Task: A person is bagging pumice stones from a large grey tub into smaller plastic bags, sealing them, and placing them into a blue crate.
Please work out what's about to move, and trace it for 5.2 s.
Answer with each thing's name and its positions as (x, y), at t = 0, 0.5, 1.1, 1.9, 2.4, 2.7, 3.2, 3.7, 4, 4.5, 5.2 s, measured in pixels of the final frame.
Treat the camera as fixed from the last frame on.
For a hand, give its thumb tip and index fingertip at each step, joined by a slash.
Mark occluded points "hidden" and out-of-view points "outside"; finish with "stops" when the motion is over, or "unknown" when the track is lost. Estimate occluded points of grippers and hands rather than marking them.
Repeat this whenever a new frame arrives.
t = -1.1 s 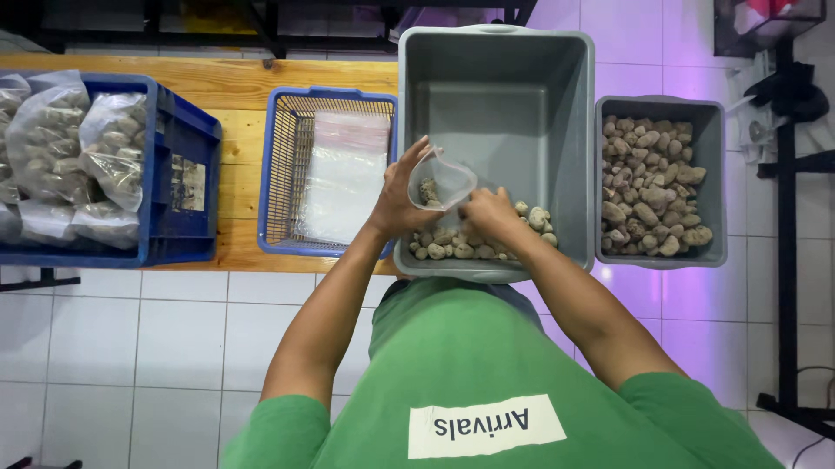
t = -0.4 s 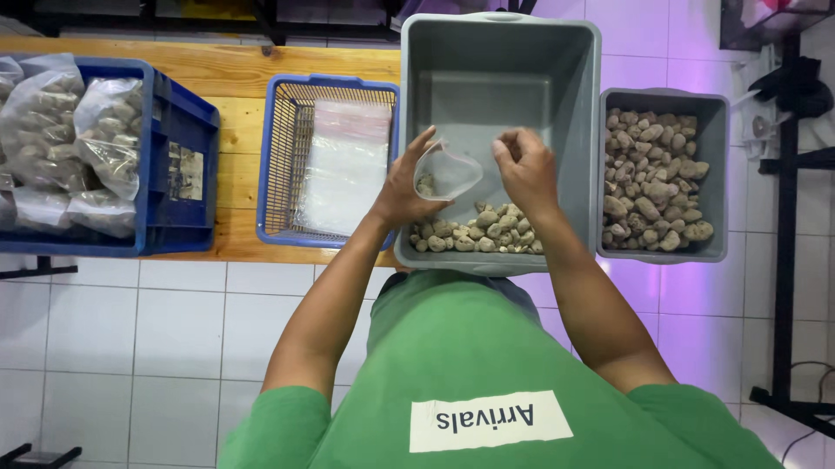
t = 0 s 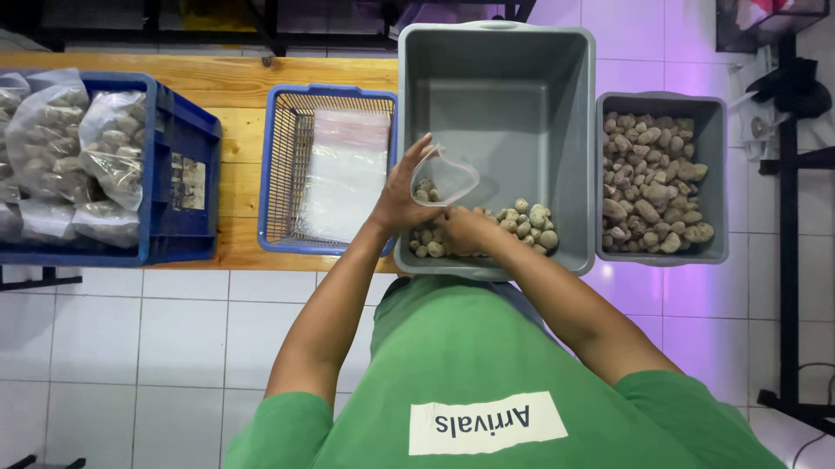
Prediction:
right hand: (442, 243)/(439, 227) (454, 251)/(436, 227) (447, 192)/(441, 166) (487, 207)/(490, 194) (483, 146)/(485, 143) (432, 230)/(446, 223) (474, 173)/(490, 163) (476, 185)/(478, 189) (417, 243)/(418, 235) (415, 230)/(414, 222) (450, 164)/(446, 141)

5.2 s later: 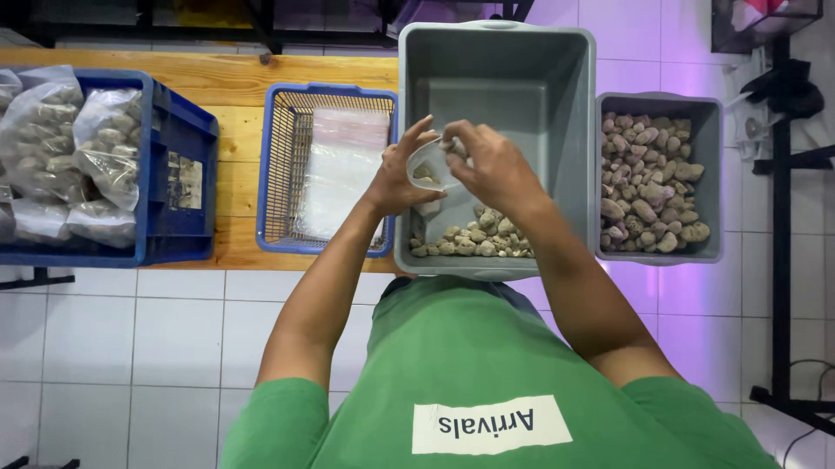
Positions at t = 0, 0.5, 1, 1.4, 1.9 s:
left hand: (444, 197)/(428, 118) (450, 195)/(441, 116) (416, 153)/(405, 160) (408, 155)/(406, 161) (410, 158)/(408, 166)
right hand: (450, 161)/(446, 138) (438, 182)/(422, 159) (431, 185)/(416, 155) (419, 232)/(419, 227) (408, 241)/(418, 231)

